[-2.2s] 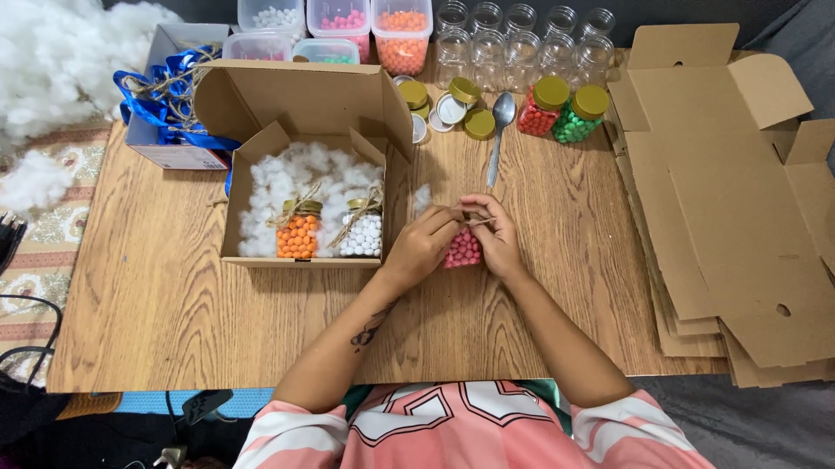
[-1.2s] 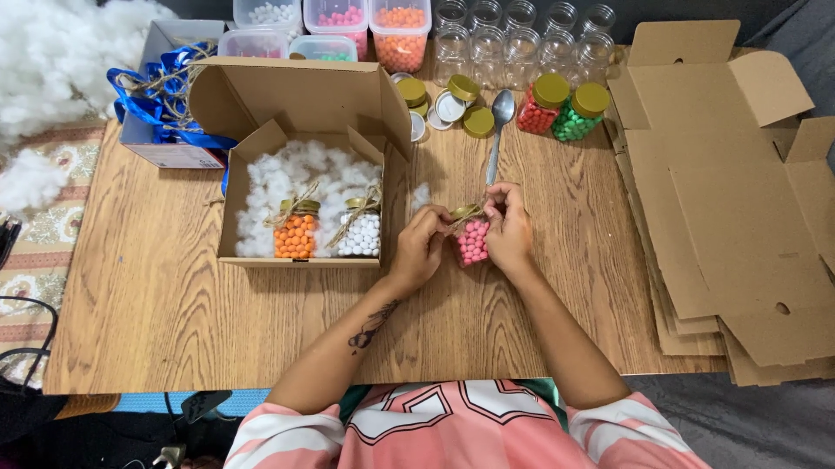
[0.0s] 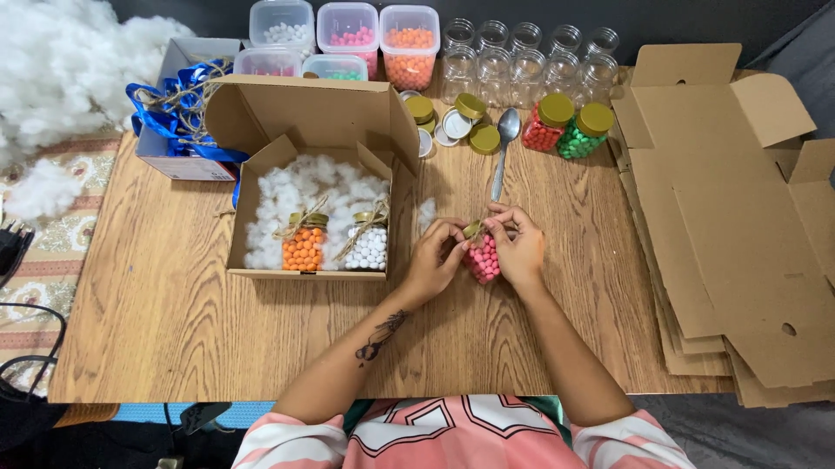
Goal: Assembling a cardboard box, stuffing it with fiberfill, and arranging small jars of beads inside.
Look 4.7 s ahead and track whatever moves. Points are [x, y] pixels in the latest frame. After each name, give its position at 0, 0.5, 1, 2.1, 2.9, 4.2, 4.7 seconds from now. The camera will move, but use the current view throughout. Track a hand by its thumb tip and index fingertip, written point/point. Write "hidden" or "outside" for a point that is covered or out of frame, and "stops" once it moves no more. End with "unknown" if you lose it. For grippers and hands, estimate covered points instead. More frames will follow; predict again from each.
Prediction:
jar of pink beads: [483, 254] [485, 258] [492, 267] [260, 247] [287, 250] [262, 253] [268, 251]
twine bow: [475, 234] [477, 237] [481, 248] hidden hidden hidden [261, 229]
left hand: [466, 243]/[460, 244] [462, 248]/[460, 250] [401, 236]/[419, 193] [263, 236]/[258, 195] [293, 266]/[296, 233] [277, 270]/[278, 246] [122, 180]/[117, 164]
right hand: [488, 217]/[492, 223] [493, 217]/[498, 223] [506, 309]/[474, 252] [294, 269]/[250, 209] [422, 186]/[416, 180] [304, 272]/[298, 264] [320, 265]/[302, 258]

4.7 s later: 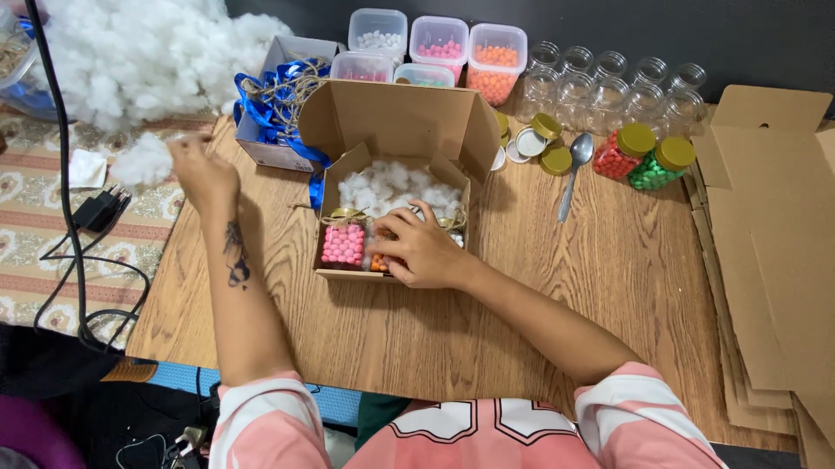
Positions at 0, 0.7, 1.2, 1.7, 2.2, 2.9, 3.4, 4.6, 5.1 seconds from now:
jar of pink beads: [343, 241] [343, 241] [343, 241] [343, 241] [349, 243] [359, 247] [361, 242] [349, 241] [349, 241]
jar of green beads: [661, 163] [661, 163] [661, 163] [661, 163] [661, 163] [661, 163] [666, 165] [626, 252] [610, 244]
fiberfill clump: [144, 160] [241, 167] [328, 188] [297, 207] [269, 225] stops
left hand: [216, 159]/[216, 144] [238, 171]/[211, 138] [344, 192]/[314, 152] [286, 200]/[273, 166] [351, 254]/[360, 236] [379, 262]/[365, 241] [388, 286]/[376, 256] [248, 67]/[247, 72] [143, 0]/[142, 7]
right hand: [388, 259]/[373, 251] [372, 215]/[359, 195] [333, 173]/[329, 160] [383, 223]/[368, 225] [391, 253]/[371, 246] [518, 214]/[509, 211] [658, 184]/[684, 148] [624, 275]/[646, 231] [603, 266]/[626, 222]

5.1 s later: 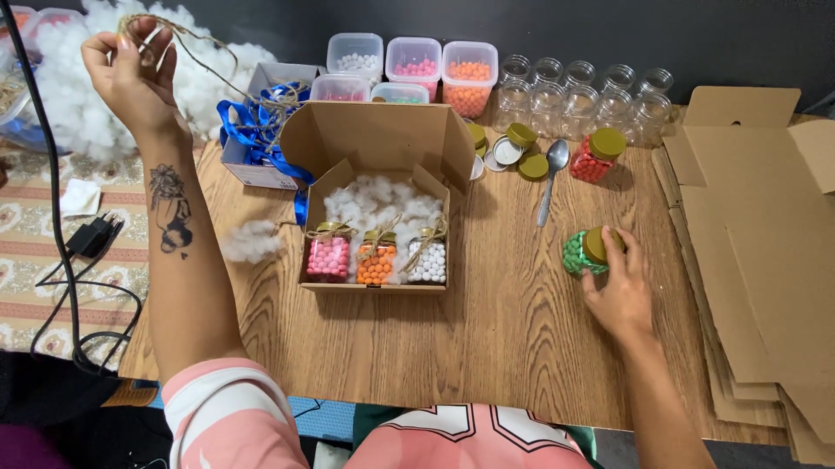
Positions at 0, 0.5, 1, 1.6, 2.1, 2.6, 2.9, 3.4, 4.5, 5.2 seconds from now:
jar of green beads: [588, 250] [599, 251] [599, 251] [599, 251] [599, 251] [599, 251] [599, 251] [602, 250] [514, 279] [516, 281]
piece of twine: [146, 29] [310, 138] [452, 215] [561, 215] [532, 258] [565, 275] [597, 241] [590, 267] [515, 254] [510, 252]
piece of twine: [209, 65] [367, 168] [314, 153] [249, 232] [243, 215] stops
left hand: [124, 41]/[124, 47] [296, 137]/[297, 136] [449, 242]/[438, 163] [203, 165]/[206, 179] [404, 255]/[401, 211] [518, 298]/[518, 299] [563, 255]/[566, 251] [577, 266]/[582, 228] [516, 235]/[516, 263] [498, 227]/[507, 207]
right hand: [586, 272]/[605, 228] [550, 242]/[552, 206] [428, 198]/[420, 199] [559, 182]/[516, 187] [517, 256]/[505, 248] [639, 258]/[615, 255] [619, 250]/[621, 234] [612, 263]/[605, 232] [512, 260]/[522, 247] [564, 245]/[549, 241]

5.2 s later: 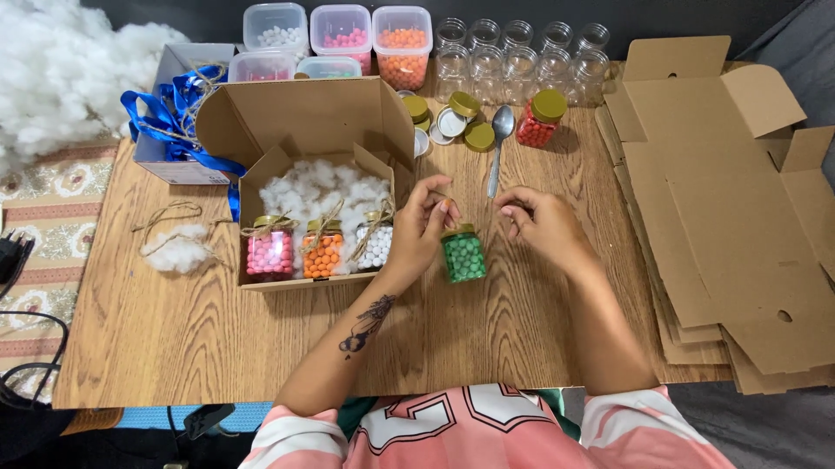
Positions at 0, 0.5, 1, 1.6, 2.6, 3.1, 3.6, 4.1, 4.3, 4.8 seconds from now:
jar of green beads: [463, 254] [463, 254] [463, 254] [463, 254] [470, 252] [469, 261] [475, 266] [469, 271] [469, 271] [463, 275]
piece of twine: [457, 227] [474, 192] [488, 210] hidden [467, 226] [465, 239] [468, 240] stops
left hand: [441, 202]/[448, 181] [461, 197]/[472, 188] [483, 208]/[492, 202] [471, 207]/[484, 203] [452, 245]/[449, 233] [436, 253]/[443, 252] [462, 244]/[462, 259] [465, 236]/[469, 239] [464, 239]/[472, 236] [473, 251]/[474, 249]
right hand: [509, 214]/[494, 211] [501, 202]/[510, 164] [484, 199]/[490, 166] [476, 194]/[458, 181] [469, 227]/[463, 204] [479, 233]/[470, 225] [473, 246]/[472, 235] [486, 244]/[484, 240] [480, 241]/[479, 247] [472, 239]/[466, 240]

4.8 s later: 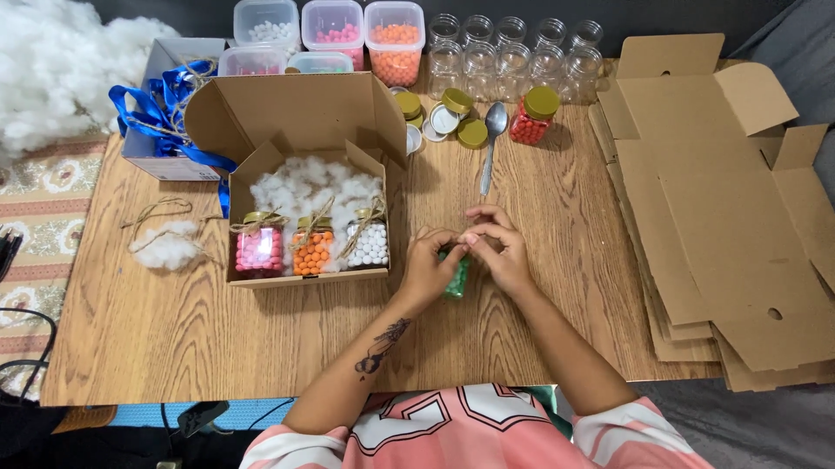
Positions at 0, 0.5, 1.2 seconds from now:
left hand: [467, 247]/[468, 245] [454, 238]/[459, 245] [452, 234]/[451, 232]

